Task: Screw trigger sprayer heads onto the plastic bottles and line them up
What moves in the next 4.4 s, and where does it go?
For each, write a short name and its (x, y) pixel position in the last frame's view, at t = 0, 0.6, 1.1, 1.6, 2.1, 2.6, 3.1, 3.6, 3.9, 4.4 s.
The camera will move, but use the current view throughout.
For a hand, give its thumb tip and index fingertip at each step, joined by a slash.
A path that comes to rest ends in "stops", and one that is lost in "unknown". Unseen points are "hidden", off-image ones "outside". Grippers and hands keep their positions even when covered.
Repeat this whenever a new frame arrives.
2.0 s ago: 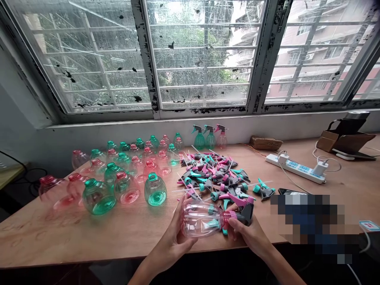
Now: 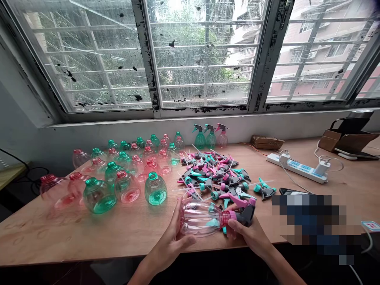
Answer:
left hand: (195, 237)/(183, 195) (195, 236)/(184, 195) (192, 234)/(183, 196) (197, 239)/(183, 194) (199, 246)/(186, 195) (197, 248)/(190, 200) (194, 249)/(191, 201) (197, 239)/(189, 198) (197, 247)/(185, 196) (198, 252)/(185, 195)
right hand: (227, 219)/(225, 214) (226, 218)/(227, 214) (227, 217)/(228, 213) (227, 217)/(228, 213) (228, 215)/(228, 211) (228, 213)/(228, 211) (229, 211)/(230, 211) (229, 212)/(229, 212) (228, 222)/(227, 216) (226, 221)/(227, 217)

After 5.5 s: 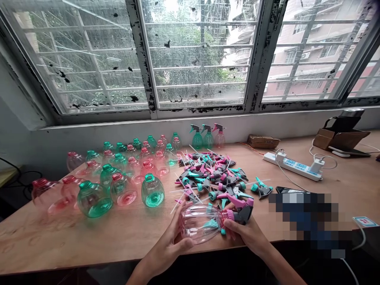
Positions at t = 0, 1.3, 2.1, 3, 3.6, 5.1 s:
left hand: (191, 241)/(188, 201) (195, 239)/(184, 196) stops

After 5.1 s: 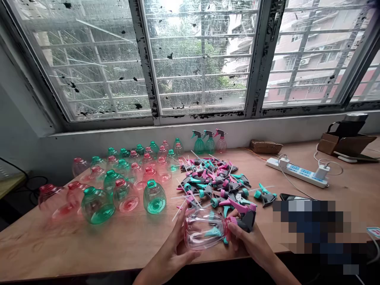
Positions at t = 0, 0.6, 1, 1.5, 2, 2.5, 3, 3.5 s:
pink translucent bottle: (204, 228) (204, 228) (204, 227) (205, 229) (206, 228) (204, 235) (205, 238) (202, 239)
pink and grey trigger sprayer head: (245, 219) (246, 219) (245, 218) (245, 218) (246, 218) (250, 225) (243, 222) (249, 235)
left hand: (198, 253)/(185, 203) (195, 251)/(186, 205) (198, 251)/(184, 202) (197, 251)/(185, 203) (197, 251)/(189, 207) (196, 259)/(187, 208) (192, 252)/(190, 216) (198, 264)/(186, 209)
right hand: (227, 222)/(229, 225) (227, 222)/(228, 223) (228, 220)/(229, 222) (228, 222)/(229, 222) (229, 222)/(230, 222) (230, 232)/(228, 226) (227, 228)/(228, 241) (230, 235)/(229, 257)

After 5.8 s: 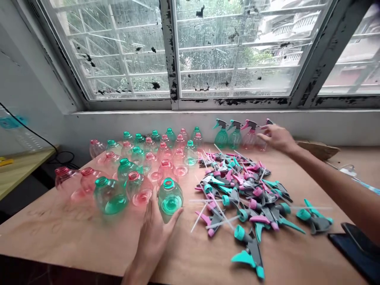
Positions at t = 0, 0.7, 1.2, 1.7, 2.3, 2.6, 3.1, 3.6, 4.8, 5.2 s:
green translucent bottle: (170, 198) (190, 229) (215, 254) (217, 255) (217, 249) (223, 249) (225, 246) (223, 248) (225, 245) (224, 250)
teal and grey trigger sprayer head: hidden (230, 146) (327, 217) (303, 237) (275, 259) (279, 270) (282, 277) (280, 278) (284, 276) (283, 276)
left hand: (178, 205)/(159, 184) (197, 254)/(178, 214) outside/(205, 229) outside/(208, 231) (224, 278)/(209, 234) (224, 277)/(197, 217) (222, 276)/(199, 216) (225, 281)/(202, 216) (216, 264)/(202, 215) outside/(202, 211)
right hand: (256, 133)/(259, 131) (231, 155)/(224, 145) (326, 216)/(329, 193) unknown

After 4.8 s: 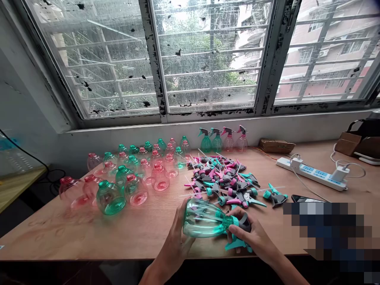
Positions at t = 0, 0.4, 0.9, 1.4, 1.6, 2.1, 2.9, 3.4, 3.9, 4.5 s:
left hand: (198, 233)/(186, 199) (200, 243)/(187, 198) (202, 246)/(188, 199) (201, 245)/(187, 198) (201, 243)/(185, 199) (199, 239)/(185, 199) (203, 239)/(187, 196) (201, 242)/(190, 197) stops

